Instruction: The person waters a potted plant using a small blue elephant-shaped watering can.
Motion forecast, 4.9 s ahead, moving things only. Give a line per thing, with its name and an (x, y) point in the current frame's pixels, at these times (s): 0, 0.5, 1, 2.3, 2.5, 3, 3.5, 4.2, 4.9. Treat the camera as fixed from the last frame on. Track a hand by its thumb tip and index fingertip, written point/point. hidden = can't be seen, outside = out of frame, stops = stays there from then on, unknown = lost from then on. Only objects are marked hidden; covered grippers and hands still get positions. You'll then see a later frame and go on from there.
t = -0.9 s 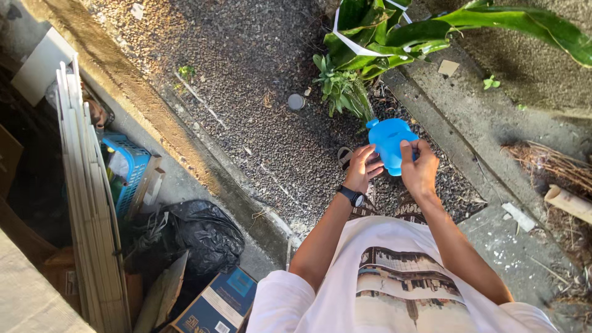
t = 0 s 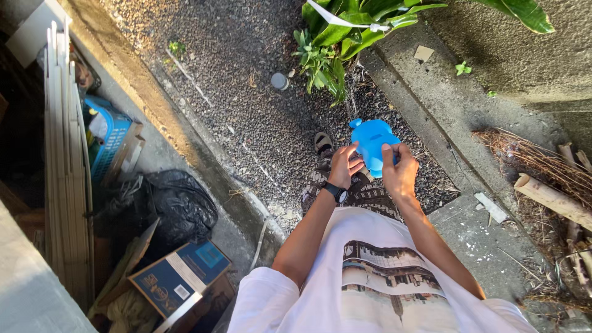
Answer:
blue elephant-shaped watering can: (374, 143) (366, 141) (346, 112) (384, 13) (414, 18) (490, 68) (465, 48) outside (348, 21)
left hand: (354, 145)/(355, 147) (347, 144)/(346, 147) (331, 117)/(331, 118) (355, 52)/(361, 48) (380, 57)/(387, 55) (457, 74)/(457, 72) (428, 66)/(430, 61) (353, 15)/(358, 14) (330, 45)/(341, 53)
right hand: (387, 146)/(388, 151) (375, 143)/(377, 150) (352, 113)/(356, 122) (379, 15)/(386, 24) (413, 19)/(419, 29) (504, 59)/(498, 71) (478, 38)/(479, 47) outside (354, 24)/(360, 33)

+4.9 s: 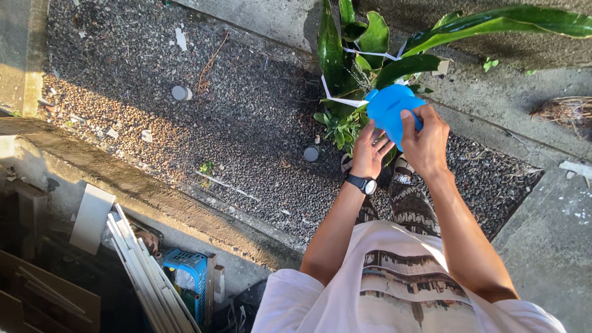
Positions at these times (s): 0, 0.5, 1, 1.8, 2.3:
blue elephant-shaped watering can: (395, 111) (410, 144) (434, 166) (395, 175) (464, 199)
left hand: (370, 124)/(380, 121) (385, 150)/(394, 150) (405, 170)/(411, 168) (365, 175)/(372, 172) (425, 172)/(430, 179)
right hand: (404, 112)/(412, 116) (419, 155)/(425, 155) (453, 181)/(458, 179) (401, 196)/(407, 194) (496, 231)/(494, 236)

